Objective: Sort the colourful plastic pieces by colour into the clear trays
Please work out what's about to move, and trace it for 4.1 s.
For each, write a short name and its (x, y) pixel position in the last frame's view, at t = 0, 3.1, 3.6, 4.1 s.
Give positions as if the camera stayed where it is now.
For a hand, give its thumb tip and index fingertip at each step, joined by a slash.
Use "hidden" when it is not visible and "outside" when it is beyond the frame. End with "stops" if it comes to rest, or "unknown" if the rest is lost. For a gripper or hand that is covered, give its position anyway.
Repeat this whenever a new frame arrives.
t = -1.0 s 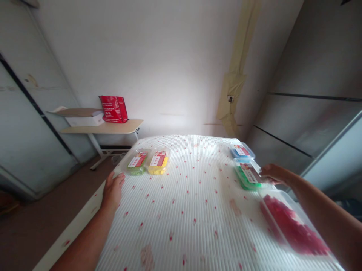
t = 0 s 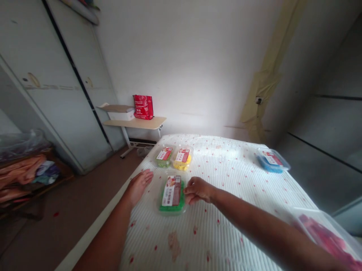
clear lidded box of dark green pieces: (172, 194) (151, 188) stops
clear plastic tray: (272, 162) (272, 162) (259, 167) (190, 263)
clear lid with printed label: (273, 159) (273, 159) (260, 163) (189, 256)
bunch of blue plastic pieces: (271, 164) (271, 164) (258, 169) (191, 270)
left hand: (146, 173)/(149, 171) (162, 190)/(158, 176) (159, 186)/(158, 177) (153, 184)/(155, 179)
right hand: (184, 192)/(187, 189) (284, 164)/(285, 168) (277, 169)/(275, 170) (210, 228)/(208, 231)

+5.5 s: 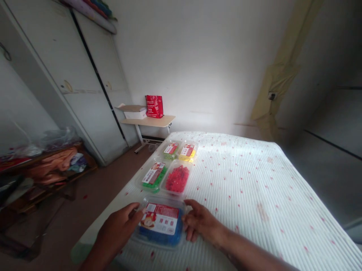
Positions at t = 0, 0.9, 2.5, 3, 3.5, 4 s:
clear plastic tray: (160, 224) (224, 178) (221, 173) (221, 175) stops
clear lid with printed label: (160, 220) (225, 173) (224, 169) (224, 171) (224, 171) (221, 170)
bunch of blue plastic pieces: (161, 230) (224, 181) (217, 176) stops
left hand: (142, 208)/(142, 208) (227, 196)/(214, 165) (214, 184)/(212, 170) (214, 184)/(211, 169) unknown
right hand: (183, 218)/(183, 207) (238, 181)/(238, 185) (219, 186)/(217, 182) (223, 186)/(219, 183) (228, 185)/(223, 180) (227, 185)/(222, 182)

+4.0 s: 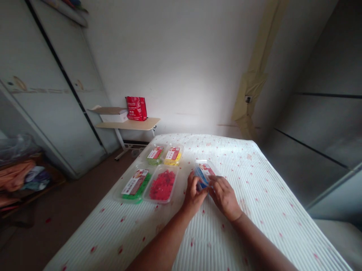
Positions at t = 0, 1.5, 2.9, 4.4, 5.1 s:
clear plastic tray: (204, 177) (203, 169) (205, 164) (249, 158) (250, 160)
clear lid with printed label: (206, 172) (232, 168) (238, 165) (261, 151) (218, 153)
bunch of blue plastic pieces: (203, 180) (204, 174) (214, 193) stops
right hand: (212, 186)/(207, 183) (231, 177)/(229, 180) (235, 175)/(231, 177) (266, 163)/(265, 159) (229, 155)/(228, 151)

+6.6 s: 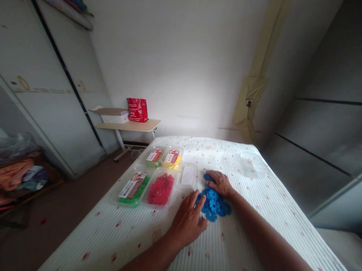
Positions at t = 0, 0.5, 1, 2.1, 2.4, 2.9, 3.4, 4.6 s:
bunch of blue plastic pieces: (213, 202) (213, 209) (212, 215) stops
clear plastic tray: (161, 189) (161, 189) (161, 189) (172, 194) (187, 186) stops
plain clear plastic lid: (160, 187) (160, 187) (160, 187) (173, 190) (189, 182) (191, 184) (191, 185) (188, 179)
bunch of red plastic pieces: (161, 190) (161, 190) (161, 190) (172, 193) (187, 185) (187, 186) (188, 189) (188, 191)
left hand: (205, 221)/(206, 197) (203, 230)/(208, 206) (147, 211)/(146, 195) (176, 211)/(147, 192) (189, 195)/(163, 175) (192, 197)/(172, 175) (193, 198)/(174, 176) (179, 190)/(176, 177)
right hand: (207, 181)/(206, 173) (206, 193)/(204, 184) (182, 202)/(175, 193) (176, 219)/(174, 217) (187, 207)/(185, 206) (192, 201)/(188, 199) (196, 201)/(192, 206) (209, 191)/(205, 183)

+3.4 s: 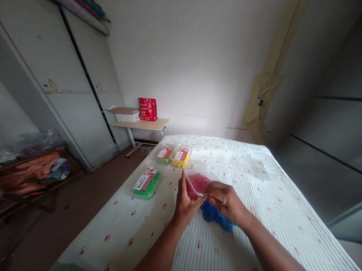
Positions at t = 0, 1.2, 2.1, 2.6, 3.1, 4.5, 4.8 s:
bunch of red plastic pieces: (198, 185) (198, 187) (200, 193) stops
left hand: (203, 195)/(184, 172) (190, 185)/(186, 173) (188, 182)/(194, 183) (193, 184)/(192, 181) (195, 186)/(193, 180) (195, 188)/(187, 175) (196, 188)/(188, 175)
right hand: (207, 196)/(203, 201) (220, 188)/(216, 180) (220, 190)/(216, 189) (222, 179)/(221, 183) (218, 186)/(217, 186) (211, 181)/(212, 182) (203, 181)/(203, 178)

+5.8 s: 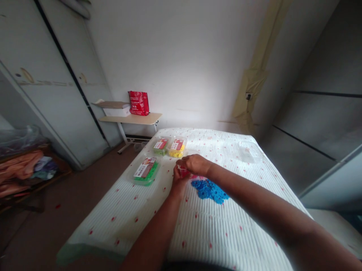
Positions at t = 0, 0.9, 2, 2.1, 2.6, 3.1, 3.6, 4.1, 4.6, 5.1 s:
clear plastic tray: (192, 172) (196, 172) (198, 172) (199, 172) (200, 173) (202, 175) (205, 172) (207, 165) stops
plain clear plastic lid: hidden (196, 161) (200, 161) (201, 159) (203, 157) (203, 156) (226, 153) (224, 156) stops
bunch of red plastic pieces: (189, 172) (195, 170) (198, 171) (198, 171) (199, 171) (200, 173) (202, 171) (210, 168) (219, 172) (221, 175)
left hand: (192, 172)/(183, 163) (194, 175)/(182, 162) (195, 177)/(185, 161) (195, 178)/(185, 161) (194, 180)/(187, 161) (193, 181)/(191, 163) (196, 180)/(191, 155) (204, 173)/(209, 149) (206, 170)/(217, 148) (199, 169)/(217, 148)
right hand: (185, 167)/(180, 165) (213, 163)/(211, 162) (207, 163)/(205, 161) (207, 162)/(206, 161) (208, 162)/(208, 161) (209, 158)/(208, 156) (232, 163)/(229, 162) (226, 166)/(221, 164) stops

